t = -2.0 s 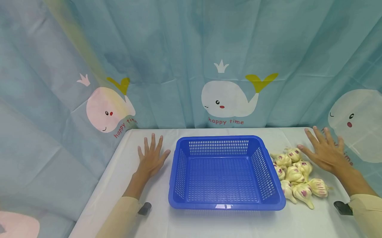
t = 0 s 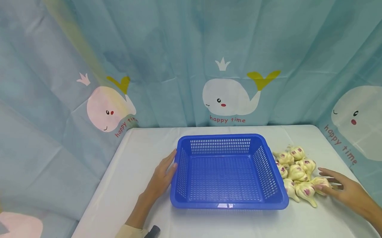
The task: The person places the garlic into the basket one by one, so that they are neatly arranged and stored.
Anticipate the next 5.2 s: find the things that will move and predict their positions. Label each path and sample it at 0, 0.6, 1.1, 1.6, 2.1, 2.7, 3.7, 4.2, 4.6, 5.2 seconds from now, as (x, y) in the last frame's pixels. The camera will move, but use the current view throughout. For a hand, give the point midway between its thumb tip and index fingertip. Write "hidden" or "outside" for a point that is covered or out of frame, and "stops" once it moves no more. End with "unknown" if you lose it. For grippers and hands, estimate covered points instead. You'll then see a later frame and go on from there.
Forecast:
white garlic bulb with purple streaks: (321, 185) (322, 186) (326, 185) (324, 180) (316, 174) (306, 165) (280, 145) (268, 140) (260, 136) (252, 133)
right hand: (317, 178) (320, 184) (325, 183) (324, 179) (314, 172) (305, 163) (279, 146) (267, 141) (258, 136) (251, 133)

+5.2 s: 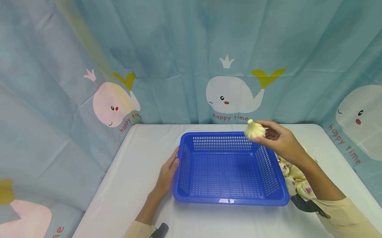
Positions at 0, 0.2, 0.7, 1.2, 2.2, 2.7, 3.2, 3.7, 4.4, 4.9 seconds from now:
white garlic bulb with purple streaks: (254, 131) (251, 130) (238, 130) (228, 133) (214, 143) (208, 147) (206, 149) (205, 150) (201, 153) (197, 155)
right hand: (253, 131) (250, 130) (235, 130) (224, 134) (210, 144) (205, 147) (202, 150) (201, 151) (198, 154) (198, 155)

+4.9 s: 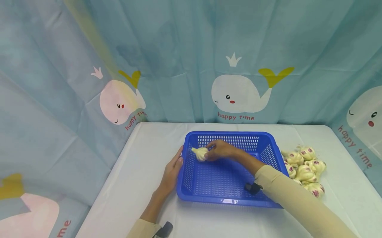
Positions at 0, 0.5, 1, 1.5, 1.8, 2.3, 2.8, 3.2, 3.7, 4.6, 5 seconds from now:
right hand: (202, 154) (201, 153) (204, 150) (207, 145) (210, 141) (218, 134) (234, 132) (248, 136) (263, 142) (297, 156) (309, 165)

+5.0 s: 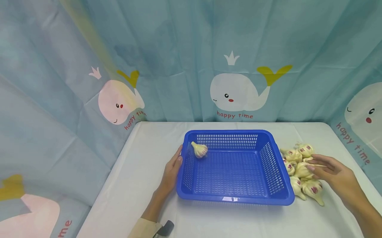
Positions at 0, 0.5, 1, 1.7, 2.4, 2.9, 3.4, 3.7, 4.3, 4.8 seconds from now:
white garlic bulb with purple streaks: (313, 189) (313, 189) (313, 189) (313, 189) (312, 189) (317, 184) (323, 173) (321, 168) (315, 159) (309, 154)
right hand: (308, 162) (314, 169) (316, 175) (312, 185) (312, 187) (315, 180) (318, 168) (317, 163) (315, 157) (309, 153)

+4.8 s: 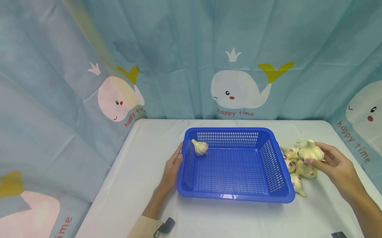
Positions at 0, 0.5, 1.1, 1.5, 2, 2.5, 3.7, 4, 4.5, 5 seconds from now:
white garlic bulb with purple streaks: (311, 153) (307, 143) (298, 132) (294, 126) (286, 122) (280, 117) (256, 113) (249, 115) (240, 121) (231, 128)
right hand: (310, 151) (308, 143) (300, 133) (294, 127) (286, 123) (279, 117) (255, 113) (247, 114) (236, 121) (228, 128)

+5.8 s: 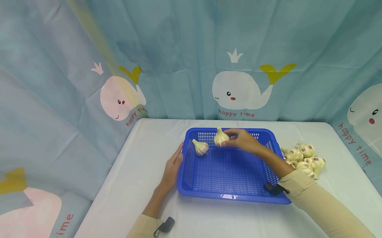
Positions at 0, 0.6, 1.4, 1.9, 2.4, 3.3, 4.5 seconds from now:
white garlic bulb with purple streaks: (221, 138) (216, 142) (216, 148) stops
right hand: (218, 139) (214, 144) (214, 150) (214, 151) (215, 150) (214, 151) (227, 135)

